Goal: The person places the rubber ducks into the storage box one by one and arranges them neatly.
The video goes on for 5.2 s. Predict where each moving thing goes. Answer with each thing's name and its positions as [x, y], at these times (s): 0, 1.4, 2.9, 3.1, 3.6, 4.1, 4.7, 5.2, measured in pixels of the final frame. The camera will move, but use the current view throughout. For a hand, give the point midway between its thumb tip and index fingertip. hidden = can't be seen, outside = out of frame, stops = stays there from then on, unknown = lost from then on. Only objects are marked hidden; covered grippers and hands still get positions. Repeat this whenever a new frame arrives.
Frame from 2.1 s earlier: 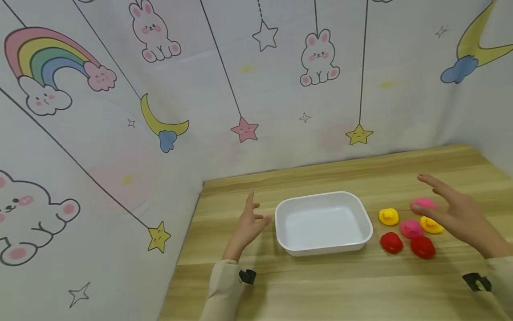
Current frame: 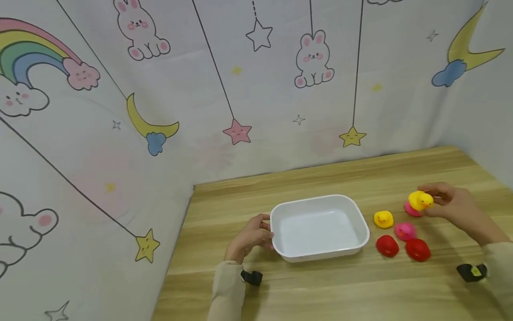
yellow rubber duck: [420, 201] [330, 180] [285, 219] [285, 224] [287, 225] stops
right hand: [408, 199] [323, 181] [279, 221] [279, 224] [281, 226] [284, 224] [301, 202] [358, 170]

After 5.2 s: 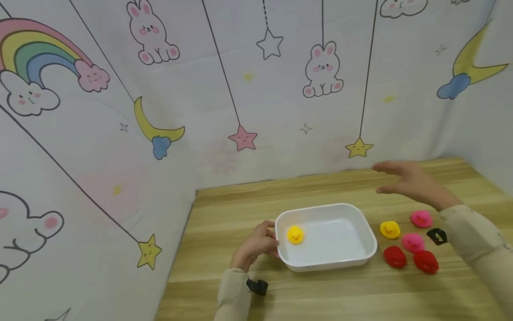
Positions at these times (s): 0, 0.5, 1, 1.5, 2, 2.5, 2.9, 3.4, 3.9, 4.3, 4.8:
pink rubber duck: [422, 218] [422, 218] [422, 218] [422, 219] [421, 218] [420, 208] [414, 201] [399, 193] [378, 183] [360, 190] [333, 199]
right hand: [366, 180] [412, 182] [420, 204] [416, 215] [410, 217] [409, 206] [402, 200] [388, 192] [367, 184] [350, 192] [325, 200]

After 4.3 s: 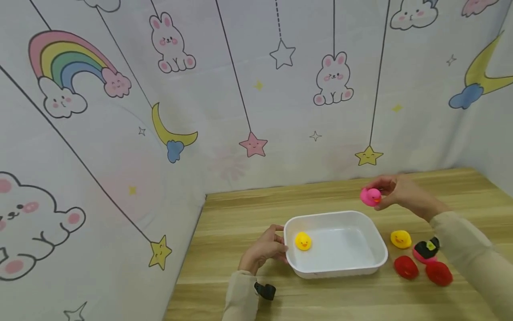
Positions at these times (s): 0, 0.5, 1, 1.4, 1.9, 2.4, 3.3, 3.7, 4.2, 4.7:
pink rubber duck: [370, 196] [343, 205] [325, 217] [324, 226] [324, 232] [326, 238] stops
right hand: [360, 198] [335, 206] [317, 219] [316, 228] [317, 234] [320, 238] [321, 235] [325, 224] [342, 213] [370, 212]

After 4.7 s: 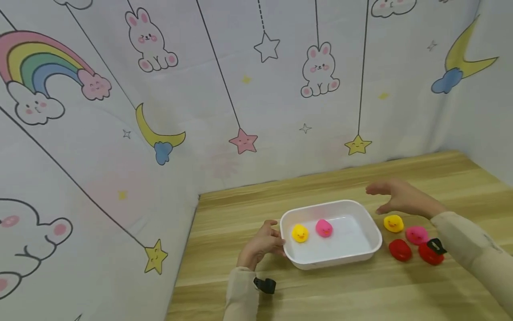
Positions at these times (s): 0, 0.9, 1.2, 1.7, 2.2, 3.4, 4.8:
pink rubber duck: [417, 235] [417, 235] [417, 235] [417, 232] [415, 227] [389, 192] [342, 209]
right hand: [362, 201] [410, 221] [408, 226] [406, 228] [405, 226] [379, 191] [333, 210]

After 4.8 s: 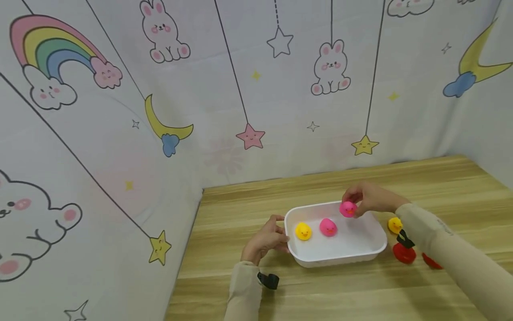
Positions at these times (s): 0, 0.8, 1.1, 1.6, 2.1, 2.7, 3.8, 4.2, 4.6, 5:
pink rubber duck: [349, 209] [349, 223] stops
red rubber duck: [431, 261] [431, 261] [431, 261] [431, 261] [431, 261] [431, 261] [437, 236] [433, 222] [417, 213] [397, 206]
right hand: [339, 209] [342, 222] [340, 221] [347, 211] [370, 205] [408, 227] [424, 234] [421, 220] [406, 210] [387, 205]

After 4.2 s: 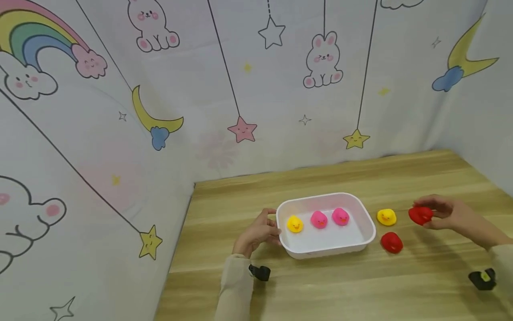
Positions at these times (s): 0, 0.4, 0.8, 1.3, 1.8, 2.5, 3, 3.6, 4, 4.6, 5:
red rubber duck: [420, 214] [405, 206] [386, 200] [350, 192] [315, 202] [297, 228] [299, 237] [299, 243] stops
right hand: [409, 213] [395, 203] [377, 198] [342, 193] [308, 201] [291, 230] [294, 236] [294, 243] [294, 228] [330, 191] [365, 189]

